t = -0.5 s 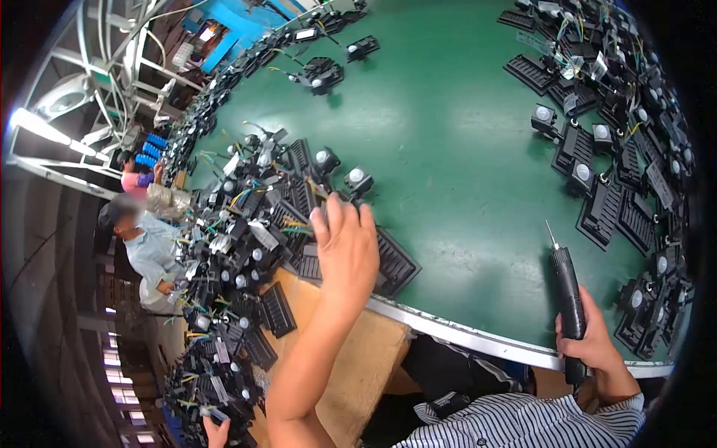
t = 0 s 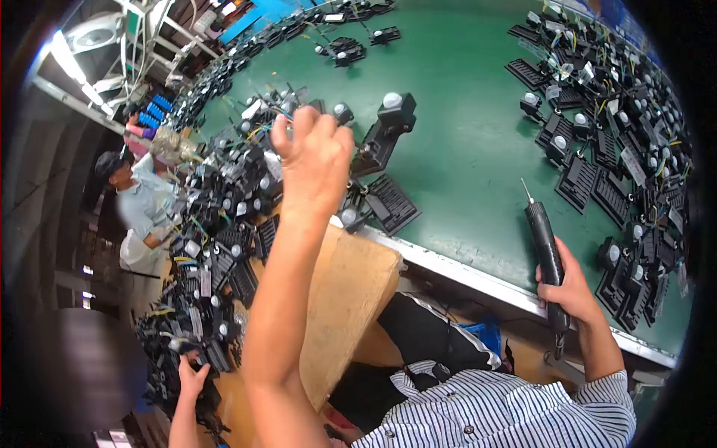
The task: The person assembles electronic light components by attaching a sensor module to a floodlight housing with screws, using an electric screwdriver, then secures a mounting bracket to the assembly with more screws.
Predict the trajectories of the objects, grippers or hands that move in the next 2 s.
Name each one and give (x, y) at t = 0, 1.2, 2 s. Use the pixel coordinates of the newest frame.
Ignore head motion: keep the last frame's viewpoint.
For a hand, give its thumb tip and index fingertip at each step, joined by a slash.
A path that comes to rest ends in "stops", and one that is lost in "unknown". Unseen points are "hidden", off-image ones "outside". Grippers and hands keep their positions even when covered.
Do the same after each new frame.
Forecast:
black electric screwdriver: (548, 264) (332, 280) (335, 272)
black floodlight housing with sensor module: (379, 141) (291, 360) (291, 360)
left hand: (343, 143)/(343, 144) (239, 386)/(236, 382) (223, 340)/(224, 336)
right hand: (541, 292)/(546, 234) (336, 308)/(326, 259) (336, 308)/(332, 248)

